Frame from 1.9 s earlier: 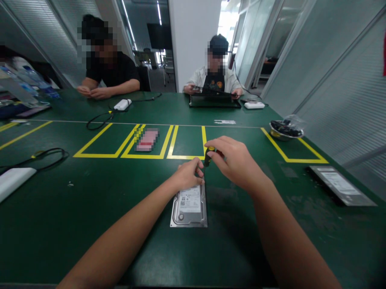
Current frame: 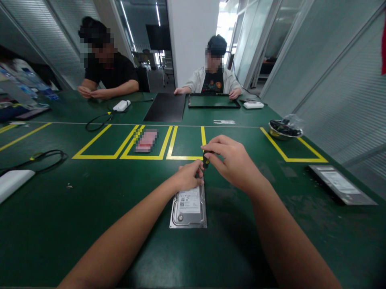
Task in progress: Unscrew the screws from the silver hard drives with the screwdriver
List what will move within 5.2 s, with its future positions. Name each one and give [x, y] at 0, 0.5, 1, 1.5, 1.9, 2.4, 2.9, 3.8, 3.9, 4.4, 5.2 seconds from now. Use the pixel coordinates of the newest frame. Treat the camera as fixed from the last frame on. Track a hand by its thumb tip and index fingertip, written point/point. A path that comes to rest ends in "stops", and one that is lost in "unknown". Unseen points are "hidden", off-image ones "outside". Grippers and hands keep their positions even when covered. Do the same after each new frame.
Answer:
black and yellow screwdriver: [206, 161] [206, 161] [208, 160] [215, 158] [209, 163] [215, 167] [219, 171] [224, 184] stops
left hand: [201, 182]/[202, 174] [201, 182]/[203, 173] [193, 170]/[192, 162] [176, 174]/[173, 171] [174, 173]/[173, 170] [175, 174]/[174, 170] [175, 175]/[175, 171] [176, 175]/[174, 171] [176, 175]/[174, 171] [174, 173]/[172, 171] [171, 174]/[169, 171]
right hand: [208, 153]/[201, 150] [207, 154]/[202, 149] [208, 159]/[202, 151] [215, 160]/[214, 158] [212, 164]/[211, 159] [215, 180]/[215, 172] [222, 183]/[222, 176] [204, 189]/[203, 180] [200, 197]/[197, 189] [188, 232]/[183, 213] [188, 239]/[183, 215]

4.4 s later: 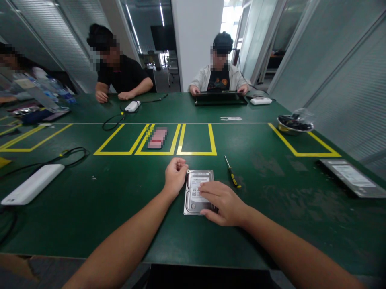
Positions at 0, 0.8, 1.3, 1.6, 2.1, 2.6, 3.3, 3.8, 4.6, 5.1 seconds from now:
left hand: [187, 165]/[185, 163] [184, 165]/[182, 163] [178, 165]/[176, 162] [140, 167]/[139, 164] [89, 179]/[84, 183] [95, 175]/[89, 182] [97, 177]/[90, 181] [98, 177]/[91, 181] [101, 176]/[96, 179] [119, 167]/[118, 171]

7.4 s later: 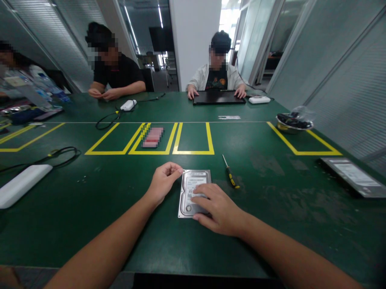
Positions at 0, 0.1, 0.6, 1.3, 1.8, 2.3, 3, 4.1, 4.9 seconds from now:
small metal screw: [182, 171] [182, 171] [181, 172] [182, 171] [181, 173] [182, 176] hidden [184, 179] [184, 185]
left hand: [184, 169]/[181, 171] [184, 171]/[182, 172] [183, 170]/[180, 172] [183, 171]/[180, 171] [183, 174]/[181, 172] [183, 176]/[182, 176] [181, 176]/[178, 177] [185, 179]/[184, 179] [185, 186]/[186, 186]
right hand: [196, 218]/[192, 204] [196, 218]/[192, 204] [195, 224]/[190, 202] [195, 223]/[191, 202] [195, 222]/[190, 202] [194, 221]/[190, 200] [196, 219]/[192, 200] [198, 215]/[194, 196] [198, 215]/[194, 196]

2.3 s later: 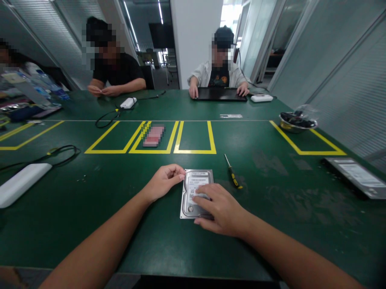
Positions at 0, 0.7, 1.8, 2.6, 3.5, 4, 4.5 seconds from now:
small metal screw: [184, 176] hidden [186, 179] [187, 186] stops
left hand: [186, 176]/[184, 176] [183, 177]/[180, 177] [187, 179]/[187, 179] [187, 187]/[188, 186] stops

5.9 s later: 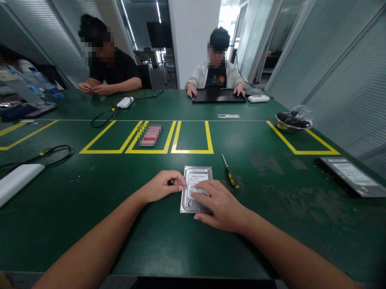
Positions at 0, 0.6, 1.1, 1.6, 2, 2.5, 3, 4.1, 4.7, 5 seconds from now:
black and yellow screwdriver: [229, 175] [229, 175] [229, 175] [229, 175] [229, 175] [229, 175] [229, 175] [229, 175] [225, 165] [226, 165]
right hand: [197, 218]/[191, 197] [197, 218]/[191, 197] [197, 218]/[191, 196] [197, 219]/[191, 195] [197, 218]/[190, 194] [195, 217]/[189, 194] [195, 219]/[188, 196] [227, 179]/[229, 175] stops

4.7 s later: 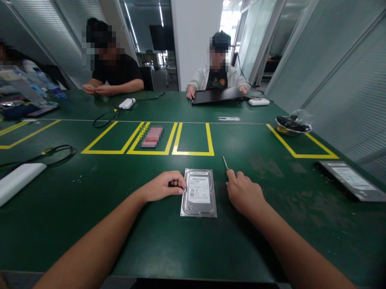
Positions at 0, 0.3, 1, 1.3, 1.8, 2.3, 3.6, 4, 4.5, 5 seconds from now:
black and yellow screwdriver: [227, 167] [227, 167] [230, 170] [231, 169] [235, 168] [239, 159] [197, 170] [188, 171] stops
right hand: [230, 182]/[229, 177] [230, 181]/[229, 176] [232, 173]/[234, 173] [233, 172]/[235, 172] [236, 169]/[240, 168] [239, 158]/[248, 152] [201, 162]/[200, 152] [194, 167]/[193, 159] stops

